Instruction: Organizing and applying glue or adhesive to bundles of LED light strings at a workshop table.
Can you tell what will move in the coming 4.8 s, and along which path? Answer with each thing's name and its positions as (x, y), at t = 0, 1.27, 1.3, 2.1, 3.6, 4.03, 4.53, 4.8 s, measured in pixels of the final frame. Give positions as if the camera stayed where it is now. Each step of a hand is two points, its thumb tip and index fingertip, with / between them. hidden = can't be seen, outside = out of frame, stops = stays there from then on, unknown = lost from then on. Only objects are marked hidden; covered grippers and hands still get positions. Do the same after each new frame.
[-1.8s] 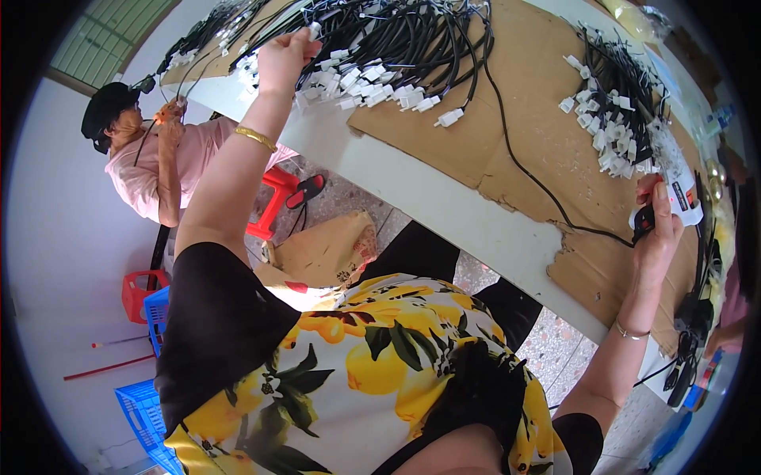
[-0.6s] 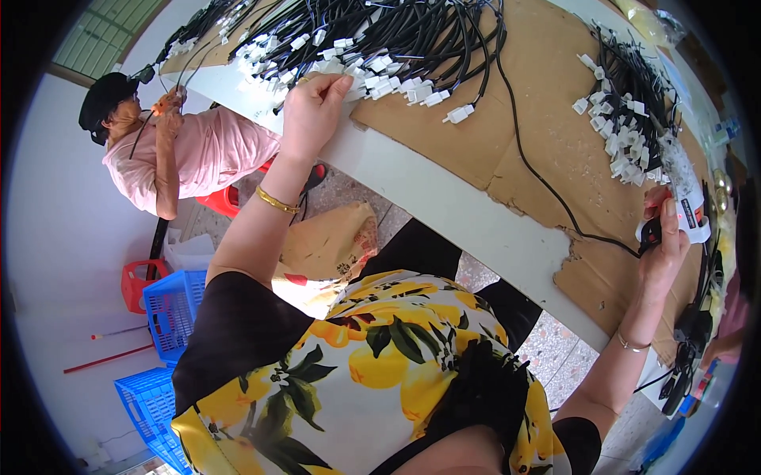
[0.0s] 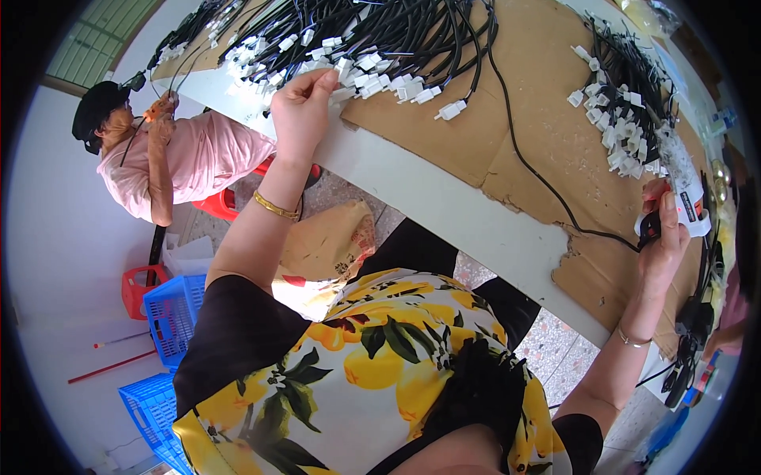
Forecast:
left hand: (334, 74)/(333, 73) (360, 61)/(360, 57) (355, 55)/(356, 49) (381, 73)/(384, 61) (443, 111)/(447, 90) (249, 45)/(249, 36) (274, 30)/(274, 16) (258, 77)/(260, 54)

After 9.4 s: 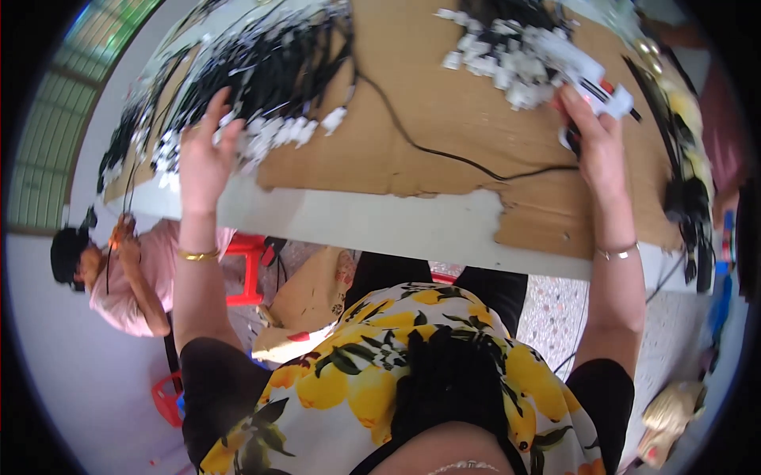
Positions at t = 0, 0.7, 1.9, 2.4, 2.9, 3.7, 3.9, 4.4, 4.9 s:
white hot glue gun: (583, 78) (580, 73) (601, 66) (621, 68) (624, 70) (619, 69) stops
short black cable with white connector: hidden hidden hidden hidden hidden (512, 83) (486, 23) (492, 34) (499, 45)
left hand: (239, 121)/(229, 91) (247, 89)/(267, 66) (307, 35)/(319, 18) (522, 33)/(506, 22) unknown
right hand: (567, 90)/(559, 91) (565, 87)/(556, 96) (586, 74)/(571, 83) (609, 71)/(590, 80) (612, 71)/(594, 80) (607, 72)/(589, 79) (610, 73)/(591, 80) (606, 71)/(589, 79) (602, 74)/(585, 81)

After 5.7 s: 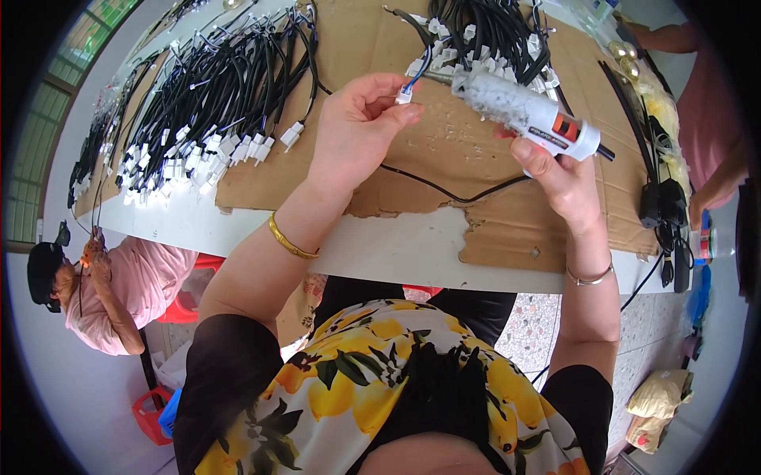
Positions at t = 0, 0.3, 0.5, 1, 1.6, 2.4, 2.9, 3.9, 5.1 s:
white hot glue gun: (523, 115) (508, 118) (503, 118) (505, 118) (502, 117) (498, 116) (499, 115) (498, 115) (502, 110)
short black cable with white connector: (426, 43) (422, 41) (419, 43) (417, 44) (430, 46) (433, 48) (434, 50) (433, 48) (444, 51)
left hand: (411, 106)/(411, 84) (411, 107)/(405, 85) (411, 109)/(403, 89) (410, 113)/(393, 94) (407, 107)/(391, 96) (403, 105)/(387, 98) (403, 104)/(387, 98) (405, 104)/(390, 93) (407, 103)/(403, 91)
right hand: (519, 143)/(509, 118) (497, 153)/(496, 128) (494, 153)/(492, 129) (497, 153)/(495, 126) (494, 152)/(494, 130) (496, 147)/(497, 140) (495, 147)/(501, 135) (496, 146)/(497, 133) (495, 141)/(498, 125)

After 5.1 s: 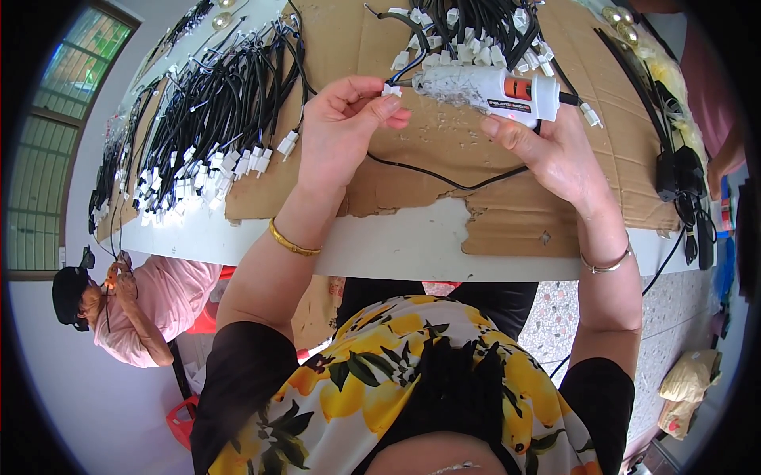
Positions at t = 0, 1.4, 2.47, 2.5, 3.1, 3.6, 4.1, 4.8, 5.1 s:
white hot glue gun: (490, 91) (492, 88) (491, 89) (490, 89) (484, 69) (495, 70) stops
short black cable with white connector: (422, 39) (439, 54) (439, 52) (439, 51) (431, 44) stops
left hand: (392, 98)/(388, 87) (387, 96)/(379, 87) (387, 96)/(382, 89) (388, 96)/(382, 88) (382, 95)/(375, 85) (388, 96)/(381, 86) (389, 100)/(387, 87) (390, 100)/(373, 82) (392, 101)/(367, 78)
right hand: (486, 125)/(490, 108) (491, 122)/(493, 97) (489, 121)/(492, 100) (490, 122)/(491, 100) (490, 103)/(483, 84) (501, 103)/(495, 81) (496, 109)/(490, 87) stops

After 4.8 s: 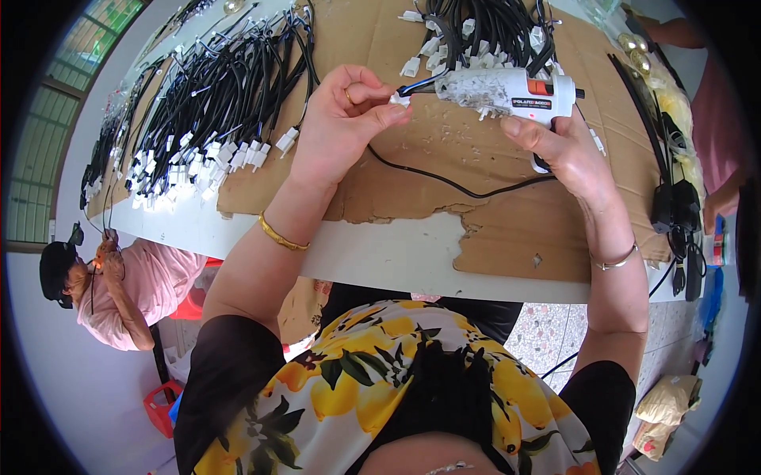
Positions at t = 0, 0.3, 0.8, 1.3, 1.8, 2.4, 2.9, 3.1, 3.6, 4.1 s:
white hot glue gun: (508, 94) (507, 94) (499, 97) (496, 100) (497, 100) (494, 101) (493, 103) (494, 102) (514, 92) (504, 92)
right hand: (504, 127)/(502, 102) (502, 128)/(501, 101) (499, 130)/(497, 113) (496, 131)/(495, 111) (494, 132)/(496, 111) (492, 132)/(493, 113) (490, 137)/(495, 125) (491, 135)/(494, 121) (511, 125)/(503, 104) (500, 125)/(497, 103)

